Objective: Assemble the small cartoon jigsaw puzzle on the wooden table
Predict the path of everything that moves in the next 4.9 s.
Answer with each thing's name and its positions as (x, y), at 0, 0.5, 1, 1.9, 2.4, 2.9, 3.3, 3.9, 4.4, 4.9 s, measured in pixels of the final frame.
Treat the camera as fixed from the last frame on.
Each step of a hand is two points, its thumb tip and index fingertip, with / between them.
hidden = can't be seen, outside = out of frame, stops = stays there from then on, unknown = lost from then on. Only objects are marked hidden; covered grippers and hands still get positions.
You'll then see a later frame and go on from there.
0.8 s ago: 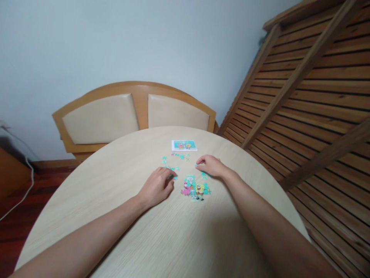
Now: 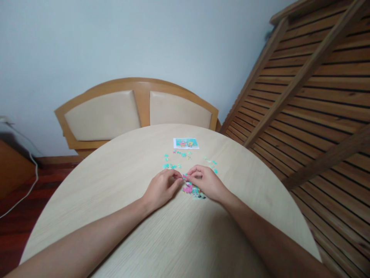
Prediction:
teal and pink puzzle piece: (186, 177) (183, 182) (184, 181) (184, 180) (182, 182) (181, 182) (181, 183) (178, 184) (178, 184) hidden
teal puzzle piece with pink mark: hidden hidden hidden hidden hidden hidden hidden (176, 175) (180, 178) (184, 181)
right hand: (184, 178)/(188, 178) (190, 190)/(188, 179) (191, 194)/(186, 183) (186, 183)/(183, 180) (187, 182)/(186, 183) (187, 185)/(184, 183) stops

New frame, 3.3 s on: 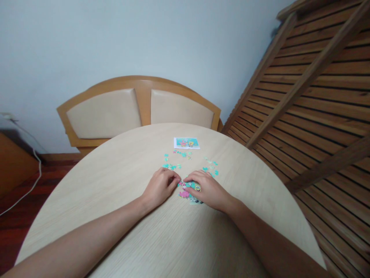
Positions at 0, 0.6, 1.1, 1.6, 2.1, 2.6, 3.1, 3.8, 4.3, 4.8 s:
teal puzzle piece with pink mark: hidden (175, 176) (179, 179) (183, 182) stops
left hand: (178, 179)/(180, 182) (174, 177)/(174, 178) (175, 179)/(179, 178) (183, 184)/(184, 183) (179, 185)/(185, 186) (178, 186)/(187, 186) (182, 188)/(188, 183) (185, 185)/(184, 182) (183, 184)/(183, 186) (181, 186)/(184, 187)
right hand: (185, 189)/(183, 184) (186, 189)/(184, 185) (187, 189)/(185, 185) (188, 187)/(187, 184) (190, 188)/(189, 184) (190, 188)/(187, 184) (191, 188)/(187, 178) (189, 189)/(184, 180) (189, 188)/(185, 177) (197, 172)/(195, 167)

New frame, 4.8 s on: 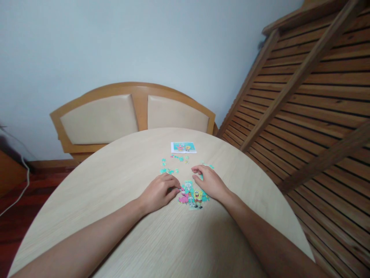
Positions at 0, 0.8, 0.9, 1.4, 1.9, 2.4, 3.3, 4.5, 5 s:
pink and teal puzzle piece: (172, 156) (170, 155) (170, 156) (179, 167) (179, 185) (182, 186) (181, 190) (181, 192) hidden
left hand: (179, 190)/(182, 191) (171, 183)/(174, 182) (171, 183)/(174, 182) (172, 183)/(175, 182) (176, 181)/(178, 183) (180, 185)/(180, 188) (180, 193)/(180, 192) (178, 200)/(182, 201) (178, 203)/(183, 201)
right hand: (194, 175)/(192, 170) (171, 156)/(172, 157) (172, 157)/(172, 159) (179, 169)/(180, 166) (179, 184)/(181, 184) (185, 185)/(181, 186) (185, 194)/(182, 188) (186, 205)/(182, 197) (190, 185)/(188, 178)

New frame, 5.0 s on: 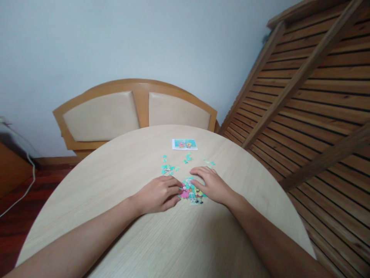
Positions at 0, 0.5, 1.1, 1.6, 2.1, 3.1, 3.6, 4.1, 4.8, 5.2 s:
yellow-green puzzle piece: hidden hidden (193, 170) (196, 171) (187, 178) (182, 188) (184, 195) stops
left hand: (179, 198)/(184, 196) (179, 198)/(184, 196) (178, 198)/(184, 196) (178, 191)/(184, 191) (180, 184)/(181, 185) (179, 189)/(181, 189) (179, 194)/(184, 194) (180, 194)/(185, 195) (183, 200)/(187, 201) (167, 177)/(169, 174)
right hand: (192, 181)/(189, 174) (186, 172)/(187, 162) (193, 172)/(193, 172) (196, 173)/(197, 171) (187, 176)/(188, 176) (194, 208)/(187, 189) (190, 201)/(185, 185) (189, 201)/(184, 186) (188, 192)/(185, 187) (188, 193)/(185, 187)

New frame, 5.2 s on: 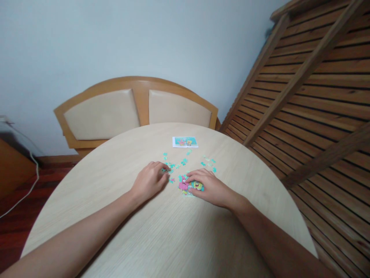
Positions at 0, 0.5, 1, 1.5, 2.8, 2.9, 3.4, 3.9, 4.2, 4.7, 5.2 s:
teal and cream puzzle piece: hidden hidden hidden hidden hidden hidden (163, 170) (164, 170) (165, 174) (167, 180) (169, 188)
left hand: (167, 174)/(169, 171) (173, 182)/(173, 181) (174, 183)/(176, 181) (178, 186)/(180, 185) (180, 188)/(179, 187) (179, 189)/(178, 188) (163, 170)/(164, 169) (166, 171)/(169, 171) (168, 175)/(167, 177) (167, 187)/(172, 185) (169, 191)/(172, 188)

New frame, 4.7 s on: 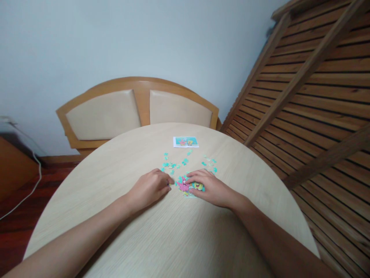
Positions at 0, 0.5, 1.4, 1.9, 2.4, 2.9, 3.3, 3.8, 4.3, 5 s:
partly assembled cartoon puzzle: (192, 185) (192, 185) (192, 185) (192, 185) (192, 185) (192, 185) (192, 185) (192, 185) (192, 184) (186, 181)
teal and cream puzzle piece: (168, 180) (171, 188) (180, 191) (180, 192) (180, 194) hidden hidden hidden hidden hidden
pale green puzzle piece: hidden hidden hidden hidden (214, 162) (214, 162) (213, 163) (212, 165) (212, 165) (199, 174)
left hand: (168, 187)/(173, 185) (171, 191)/(173, 187) (181, 193)/(184, 189) (181, 193)/(184, 190) (180, 198)/(184, 195) (179, 198)/(183, 197) (179, 198)/(185, 198) (179, 197)/(184, 198) (183, 203)/(190, 199) (180, 195)/(183, 195)
right hand: (188, 191)/(185, 185) (189, 191)/(185, 185) (188, 190)/(184, 184) (188, 189)/(184, 184) (188, 189)/(183, 184) (219, 164)/(212, 163) (214, 165)/(211, 163) (211, 166)/(212, 165) (212, 166)/(211, 164) (197, 172)/(197, 167)

